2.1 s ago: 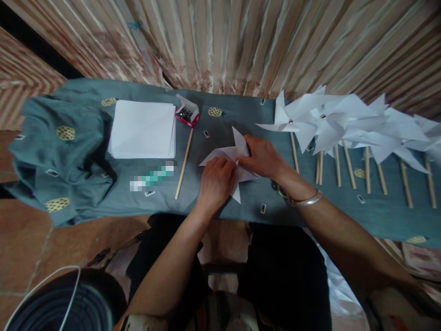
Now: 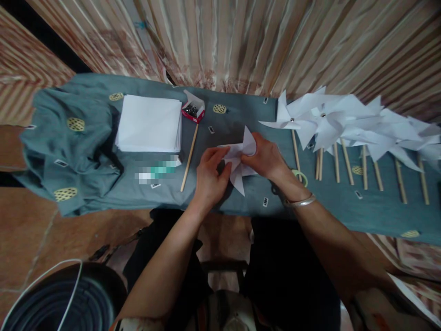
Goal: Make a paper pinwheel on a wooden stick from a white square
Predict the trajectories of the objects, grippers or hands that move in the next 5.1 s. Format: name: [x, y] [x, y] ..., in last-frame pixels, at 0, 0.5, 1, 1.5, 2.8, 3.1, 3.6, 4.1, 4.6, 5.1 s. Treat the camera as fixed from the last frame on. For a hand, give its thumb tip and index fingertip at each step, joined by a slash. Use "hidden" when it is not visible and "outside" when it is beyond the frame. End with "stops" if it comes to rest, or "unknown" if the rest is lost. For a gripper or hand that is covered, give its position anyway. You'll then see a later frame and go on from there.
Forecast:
white paper pinwheel: [240, 157] [250, 157] [250, 156] [252, 155] [246, 167] [247, 164] [247, 164] [246, 164] [240, 165] [182, 146]
left hand: [228, 163]/[231, 149] [238, 168]/[227, 146] [229, 167]/[239, 151] [247, 172]/[240, 147] [248, 170]/[247, 170] [248, 166]/[246, 166] [248, 166]/[245, 167] [245, 166]/[244, 166] [240, 164]/[235, 168] [181, 144]/[181, 151]
right hand: [243, 155]/[243, 141] [251, 159]/[253, 151] [251, 158]/[253, 155] [253, 158]/[257, 152] [249, 168]/[249, 154] [244, 175]/[244, 161] [241, 175]/[243, 166] [245, 168]/[246, 163] [293, 132]/[266, 150] [214, 132]/[216, 134]

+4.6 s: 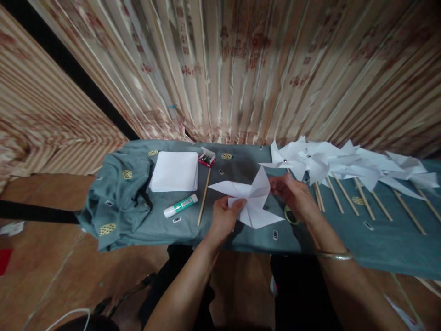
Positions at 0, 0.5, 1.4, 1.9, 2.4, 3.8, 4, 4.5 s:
white paper pinwheel: [248, 200] [204, 187] [174, 185] [180, 185] [181, 185] [225, 185] [230, 186] [228, 187]
left hand: [248, 199]/[245, 202] [205, 186]/[203, 190] [174, 184]/[174, 184] [180, 185]/[177, 184] [181, 185]/[179, 184] [225, 186]/[222, 187] [229, 188]/[226, 190] [228, 189]/[226, 190]
right hand: [283, 174]/[267, 186] [226, 175]/[227, 175] [209, 160]/[211, 161] [206, 157]/[206, 157] [205, 159]/[204, 160] [253, 195]/[250, 195] [253, 196]/[249, 194] [263, 193]/[261, 194]

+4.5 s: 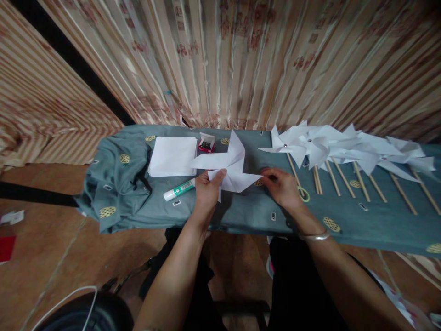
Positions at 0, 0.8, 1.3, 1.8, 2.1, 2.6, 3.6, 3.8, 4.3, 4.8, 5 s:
white paper pinwheel: [227, 169] [252, 171] [253, 173] [253, 176] [254, 177] [254, 178] [255, 179] [255, 179] [254, 179] stops
left hand: [227, 170]/[225, 172] [251, 174]/[250, 177] [254, 176]/[253, 182] [255, 179]/[254, 184] [256, 180]/[253, 187] [256, 180]/[254, 187] [256, 183]/[255, 188] stops
right hand: [262, 177]/[260, 177] [255, 184]/[258, 184] [256, 180]/[259, 178] [259, 181]/[260, 177] [259, 182]/[260, 178] [259, 183]/[260, 179] [259, 185]/[260, 180] [259, 185]/[260, 181] [259, 185]/[260, 181] [255, 186]/[257, 183] [255, 186]/[257, 184]

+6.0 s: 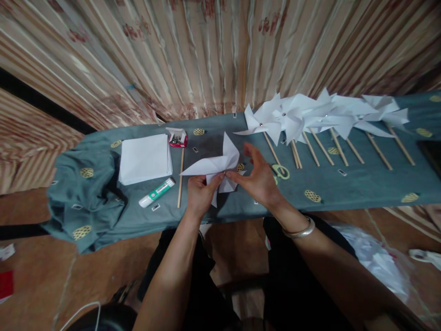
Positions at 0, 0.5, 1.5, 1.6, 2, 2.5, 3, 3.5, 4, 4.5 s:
right hand: [226, 173]/[240, 145] [223, 174]/[231, 155] [224, 174]/[230, 159] unknown

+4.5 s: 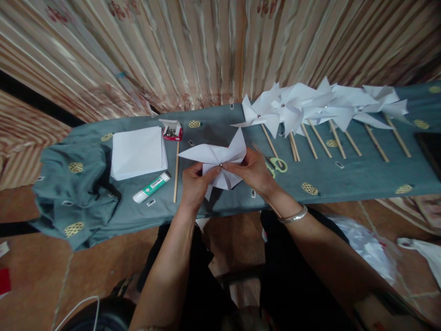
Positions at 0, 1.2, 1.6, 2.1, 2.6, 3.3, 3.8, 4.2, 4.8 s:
white paper pinwheel: [221, 164] [221, 168] [222, 170] [226, 162] [236, 168] [245, 167] [250, 180] [255, 196] [254, 198]
wooden stick: [176, 172] [176, 172] [176, 172] [176, 172] [177, 151] [219, 160] [224, 178] [225, 187] [222, 191]
metal thumbtack: [221, 165] [221, 169] [222, 171] [227, 163] [236, 169] [245, 168] hidden hidden hidden
left hand: [222, 168]/[219, 163] [224, 168]/[220, 167] [227, 174]/[221, 169] [205, 167]/[209, 162] [182, 163]/[182, 146] [219, 163]/[223, 157] [226, 183]/[230, 177] [228, 189]/[231, 185] [232, 191]/[230, 185]
right hand: [219, 166]/[225, 155] [220, 171]/[223, 160] [221, 172]/[224, 160] [227, 164]/[229, 153] [237, 172]/[237, 161] [248, 169]/[248, 157] [257, 178]/[254, 165] [259, 191]/[249, 175] [258, 197]/[244, 182]

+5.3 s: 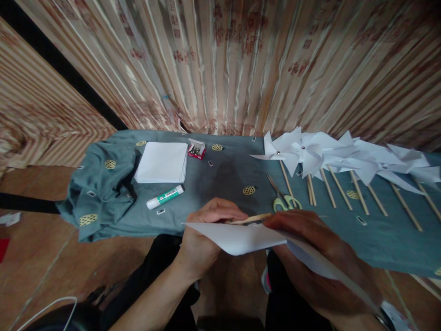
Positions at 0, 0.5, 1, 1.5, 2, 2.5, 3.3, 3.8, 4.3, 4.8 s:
white paper pinwheel: [272, 241] [268, 241] [252, 213] [239, 216] [237, 222] [231, 223] stops
wooden stick: [238, 222] [238, 222] [232, 244] [226, 263] [221, 281] [218, 285] [228, 284] [228, 281] stops
metal thumbtack: hidden hidden [252, 215] [239, 217] [236, 221] [231, 222] hidden hidden hidden hidden
left hand: [249, 223]/[249, 221] [246, 224]/[246, 221] [248, 228]/[240, 220] [240, 238]/[232, 226] [239, 255]/[232, 244] [232, 253]/[229, 262] [238, 250]/[236, 254] [238, 250]/[236, 255] [237, 247]/[236, 251] [238, 247]/[239, 254]
right hand: [272, 245]/[266, 222] [270, 244]/[262, 219] [258, 215]/[257, 207] [241, 218]/[235, 213] [238, 224]/[234, 220] [231, 225]/[234, 225] [236, 225]/[240, 221] [236, 224]/[240, 218] [236, 226]/[240, 221] [235, 224]/[242, 215]

